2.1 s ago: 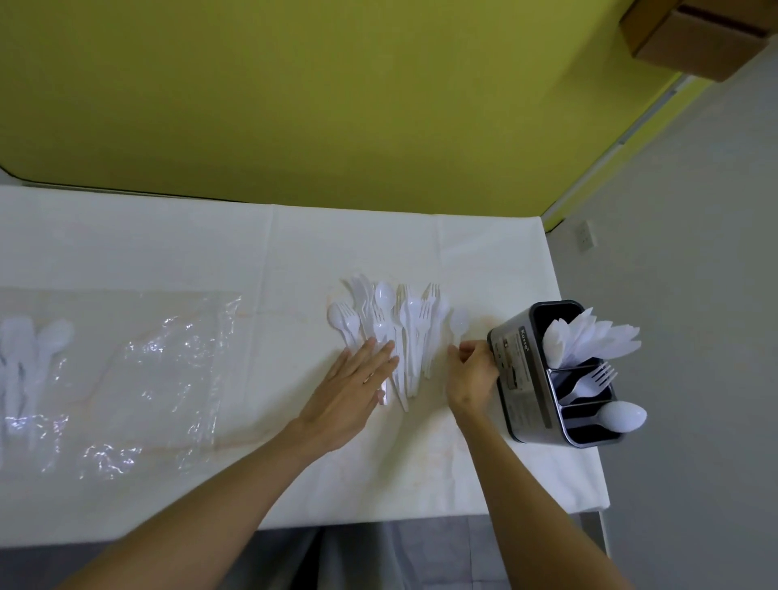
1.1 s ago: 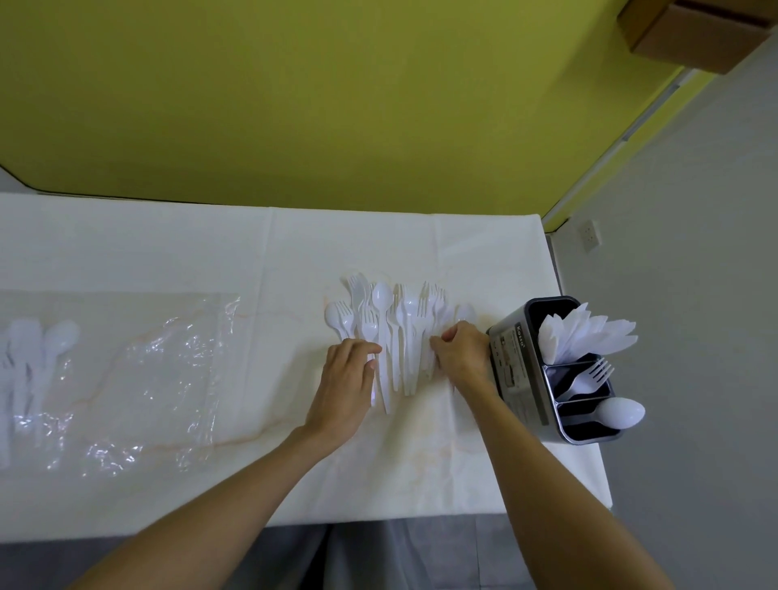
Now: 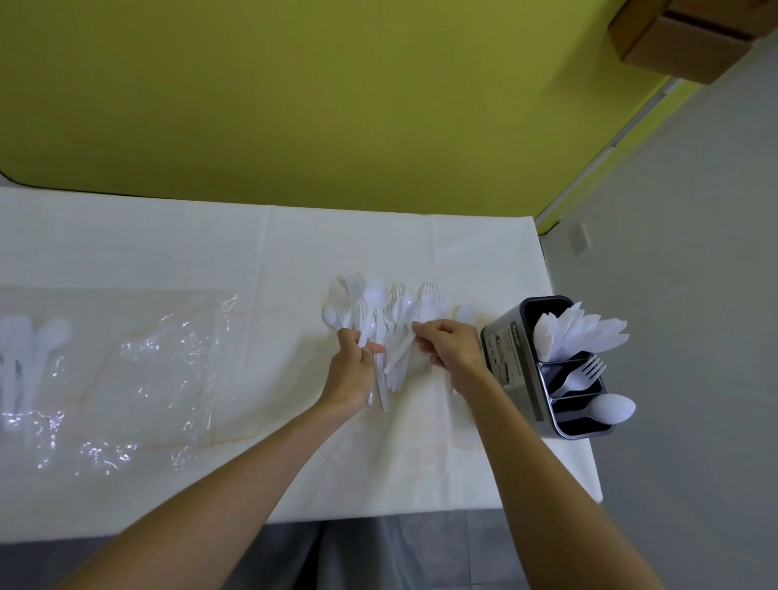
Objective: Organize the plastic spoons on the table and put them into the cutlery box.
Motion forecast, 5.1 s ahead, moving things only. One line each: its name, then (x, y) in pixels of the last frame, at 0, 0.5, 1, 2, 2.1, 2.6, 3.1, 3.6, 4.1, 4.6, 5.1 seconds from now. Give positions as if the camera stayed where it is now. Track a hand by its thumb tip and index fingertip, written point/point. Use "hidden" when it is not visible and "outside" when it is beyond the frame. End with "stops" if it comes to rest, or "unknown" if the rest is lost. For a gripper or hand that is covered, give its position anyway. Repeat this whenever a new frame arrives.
bunch of white plastic forks: (368, 316) (348, 314) (354, 314) (372, 316) (361, 314) (348, 312) (348, 314) (347, 323) (323, 316) stops
left hand: (364, 346)/(365, 342) (352, 361)/(354, 340) (356, 355)/(357, 322) (368, 342)/(373, 335) (360, 341)/(361, 335) (350, 339)/(355, 346) (349, 342)/(353, 344) (349, 350)/(349, 342) (329, 337)/(334, 347) (320, 348)/(327, 347) (323, 349)/(325, 340)
right hand: (414, 326)/(418, 335) (402, 329)/(411, 344) (426, 325)/(443, 324) (395, 319)/(406, 329) (404, 321)/(416, 337) (408, 361)/(420, 370) (411, 332)/(416, 343) (393, 318)/(406, 339) (431, 324)/(447, 322) (415, 332)/(410, 337) (388, 340)/(397, 351)

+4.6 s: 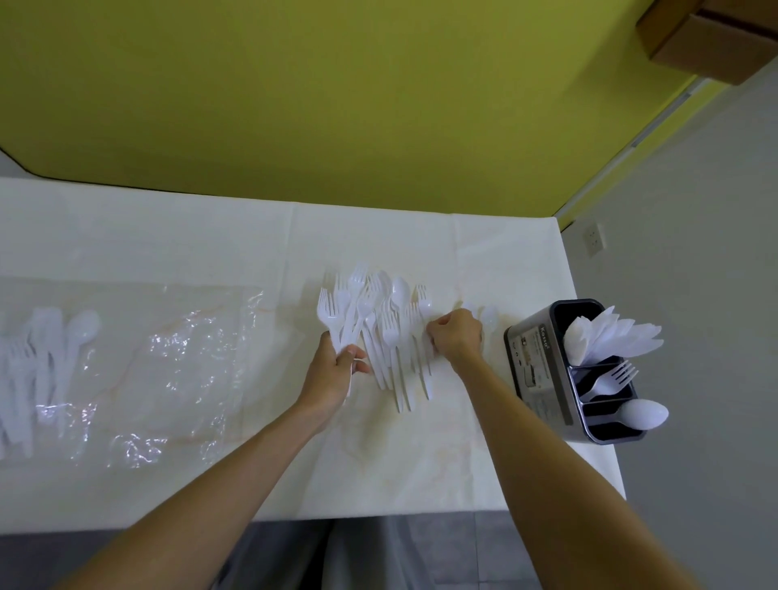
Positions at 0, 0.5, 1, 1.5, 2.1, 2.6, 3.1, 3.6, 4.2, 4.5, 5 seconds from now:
bunch of white plastic forks: (343, 316) (344, 316) (346, 318) (349, 313) (353, 319) (334, 322) (322, 325) (329, 329) (490, 300) (550, 299) (611, 327)
small bunch of white plastic forks: hidden hidden hidden hidden hidden (399, 341) (400, 348) (405, 353) (685, 357) (670, 372) hidden
white plastic spoon: (401, 307) (401, 307) (401, 307) (401, 307) (404, 304) (441, 320) (452, 320) stops
left hand: (347, 346)/(352, 345) (349, 347)/(350, 338) (353, 348)/(352, 336) (362, 343)/(368, 332) (363, 339)/(359, 327) (351, 347)/(346, 328) (338, 352)/(333, 332) (342, 359)/(341, 337) (498, 345)/(509, 326) (590, 348)/(607, 336) (638, 369)/(644, 374)
right hand: (439, 332)/(434, 337) (412, 339)/(421, 351) (424, 319)/(433, 325) (426, 312)/(434, 309) (398, 304)/(407, 314) (443, 329)/(454, 332) (415, 360)/(417, 365) (404, 358)/(417, 368) (654, 357)/(649, 365) (639, 368)/(640, 384) (670, 385)/(687, 347)

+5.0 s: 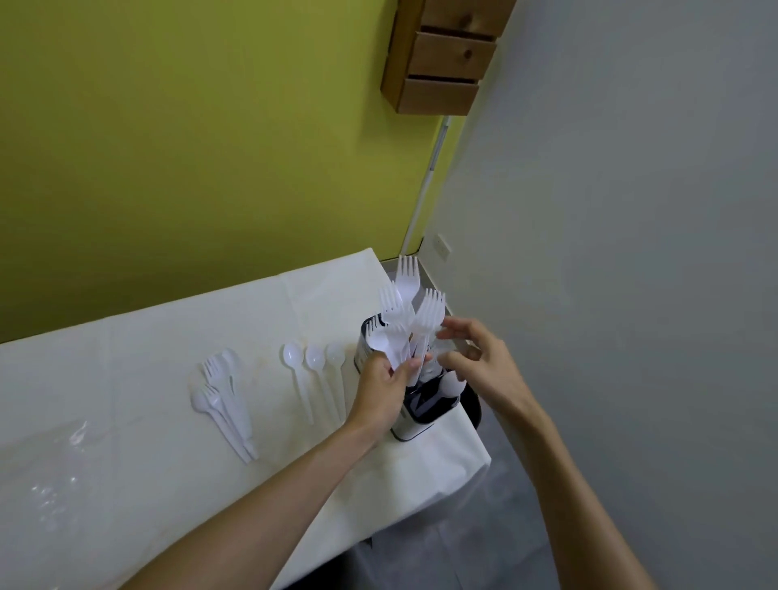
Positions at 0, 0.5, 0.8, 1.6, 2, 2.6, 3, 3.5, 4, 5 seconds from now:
bunch of white plastic forks: (405, 326) (420, 339) (417, 352) (419, 363) stops
pair of white plastic forks: (226, 408) (226, 408) (226, 408) (226, 408) (226, 408) (226, 408) (226, 408) (226, 408) (231, 405) (242, 395)
white plastic spoon: hidden hidden hidden hidden (228, 376) (283, 374) (295, 366) stops
white plastic spoon: hidden hidden hidden hidden hidden (221, 383) (223, 386) (270, 375) stops
white plastic spoon: (213, 416) (213, 416) (213, 416) (213, 416) (213, 416) (213, 416) (213, 416) (210, 422) (187, 428) (199, 418)
left hand: (418, 353)/(426, 354) (421, 370)/(416, 382) (420, 378)/(419, 360) (297, 404)/(297, 366) (195, 458)/(193, 431) (215, 432)/(209, 434) (214, 437)/(212, 442) (217, 443)/(208, 452) (186, 456)/(194, 456) (177, 451)/(182, 445)
right hand: (438, 356)/(439, 324) (431, 334)/(439, 349) (428, 353)/(430, 349) (390, 331)/(379, 318) (249, 407)/(254, 406) (292, 386)/(295, 391) (235, 400)/(243, 404) (280, 390)/(288, 385) (250, 411)/(252, 412) (247, 404)/(253, 407)

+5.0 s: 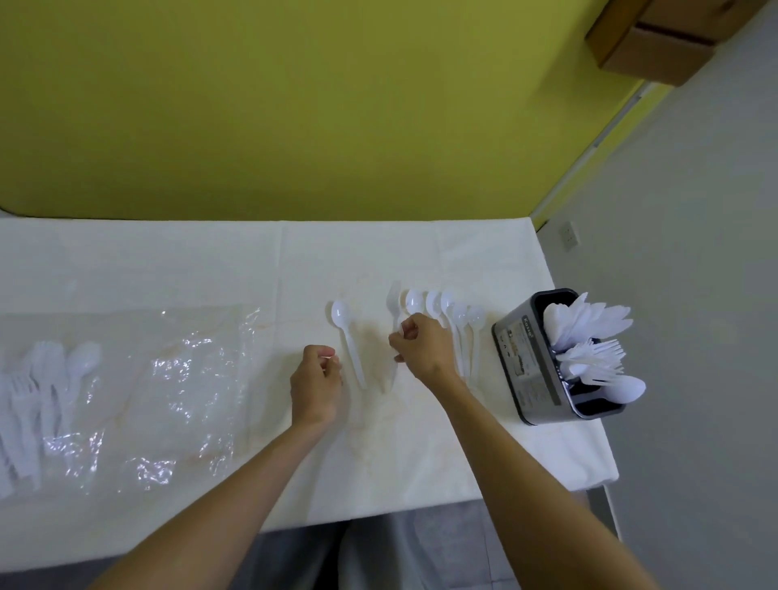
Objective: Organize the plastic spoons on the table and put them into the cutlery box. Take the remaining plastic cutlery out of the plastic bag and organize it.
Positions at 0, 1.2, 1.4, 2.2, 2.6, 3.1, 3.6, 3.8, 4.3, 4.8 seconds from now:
clear plastic bag: (125, 399) (125, 399) (125, 399) (125, 399) (125, 399) (125, 399) (125, 399) (125, 399) (125, 399) (95, 404)
pair of white plastic forks: (394, 328) (609, 353) hidden hidden hidden hidden hidden hidden hidden hidden
white plastic spoon: (475, 333) (475, 333) (475, 333) (465, 317) hidden hidden hidden hidden hidden hidden
white plastic spoon: (346, 335) (346, 335) (346, 335) (343, 331) (349, 329) (448, 316) (584, 375) (584, 390) hidden hidden
stack of white plastic spoons: hidden hidden hidden hidden (421, 332) (553, 335) (669, 395) (628, 390) (607, 388) (612, 387)
left hand: (330, 360)/(333, 356) (432, 350)/(441, 343) (430, 353)/(439, 346) (352, 357)/(344, 348) (357, 351)/(348, 346) (461, 347)/(454, 348) (584, 392)/(584, 387) (579, 401)/(589, 397) (526, 378)/(542, 372) (213, 391)/(186, 370)
right hand: (398, 338)/(404, 343) (588, 350)/(595, 354) (602, 344)/(598, 345) (419, 336)/(472, 334) (419, 334)/(432, 332) (539, 347)/(541, 345) (668, 393)/(674, 394) (631, 394)/(640, 395) (629, 409)/(658, 387) (340, 364)/(344, 322)

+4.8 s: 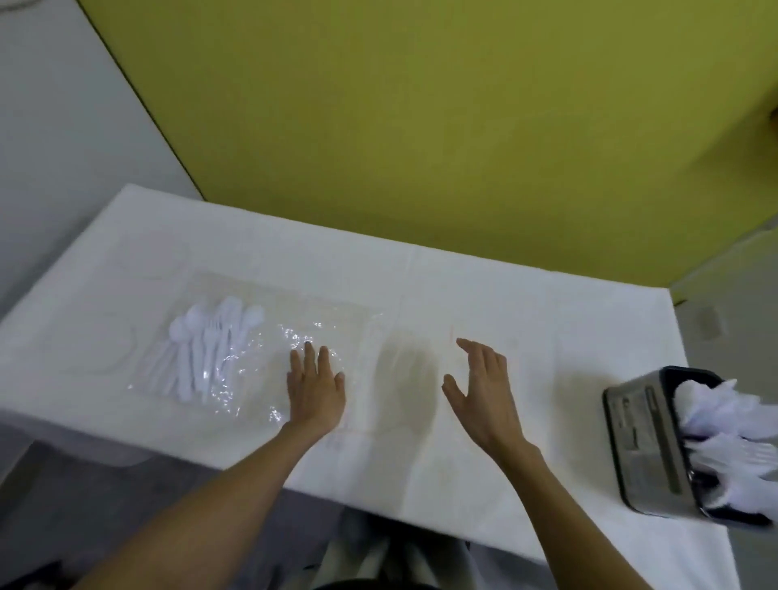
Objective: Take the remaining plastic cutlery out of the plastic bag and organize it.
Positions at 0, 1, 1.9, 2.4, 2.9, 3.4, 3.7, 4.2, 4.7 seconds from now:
clear plastic bag: (253, 353) (399, 369) (400, 375) (385, 381) (381, 385) (406, 385) (428, 387) (443, 395) (477, 404)
bunch of mixed white plastic cutlery: (204, 350) (344, 379) (346, 376) (348, 375) (347, 376) (354, 377) (354, 375) (371, 382) (426, 387)
left hand: (335, 370)/(318, 347) (491, 402)/(485, 398) (477, 389)/(483, 396) (457, 385)/(461, 401) (467, 379)/(473, 400) (464, 343)/(445, 358) (435, 335)/(453, 363) (328, 372)/(310, 382) (402, 337)/(409, 354)
right hand: (448, 377)/(460, 341) (486, 389)/(486, 395) (490, 379)/(484, 387) (476, 384)/(467, 392) (492, 387)/(478, 395) (535, 386)/(545, 368) (499, 362)/(495, 369) (514, 375)/(474, 394) (483, 400)/(455, 404)

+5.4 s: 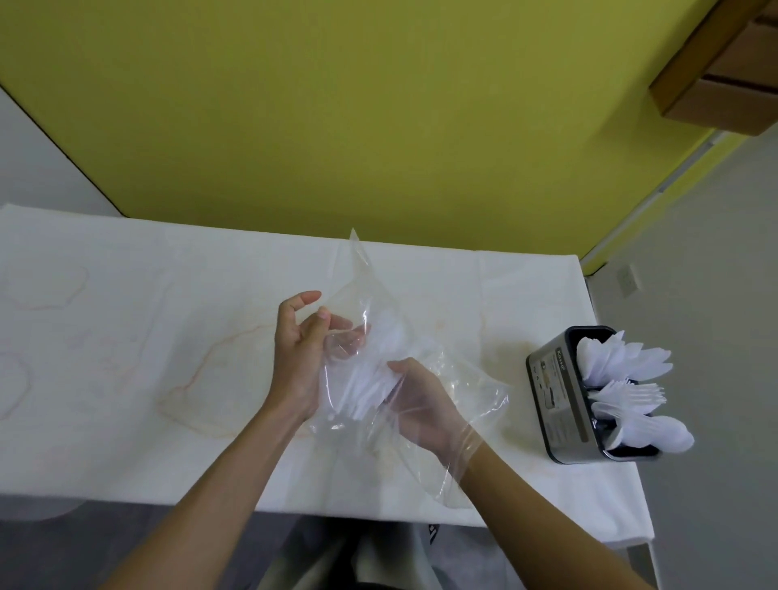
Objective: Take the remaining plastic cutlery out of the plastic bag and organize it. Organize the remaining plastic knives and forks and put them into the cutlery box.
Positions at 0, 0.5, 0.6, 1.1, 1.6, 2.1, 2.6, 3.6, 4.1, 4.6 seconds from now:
clear plastic bag: (395, 383) (385, 386) (382, 383) (343, 385) (229, 374) (231, 358) stops
bunch of mixed white plastic cutlery: (371, 371) (375, 373) (382, 374) (420, 389) (442, 385) (419, 370) (414, 380) (413, 373) stops
white plastic spoon: hidden hidden hidden hidden hidden hidden (457, 364) (496, 366) (516, 368) (516, 368)
white plastic spoon: hidden hidden hidden hidden hidden hidden hidden (454, 363) (456, 366) (471, 365)
left hand: (325, 310)/(322, 295) (281, 305)/(285, 295) (275, 307)/(278, 295) (302, 350)/(287, 333) (307, 393)/(280, 353) (359, 402)/(348, 362) (355, 384)/(338, 366) (410, 418)/(419, 389) (415, 434)/(422, 407) (423, 429)/(427, 402)
right hand: (379, 365)/(356, 366) (368, 359)/(349, 361) (371, 362)/(356, 371) (415, 395)/(409, 398) (427, 402)/(434, 384) (400, 386)/(439, 367) (450, 390)/(465, 378) (474, 383)/(482, 383) (453, 383)/(460, 392) (472, 379)/(480, 388)

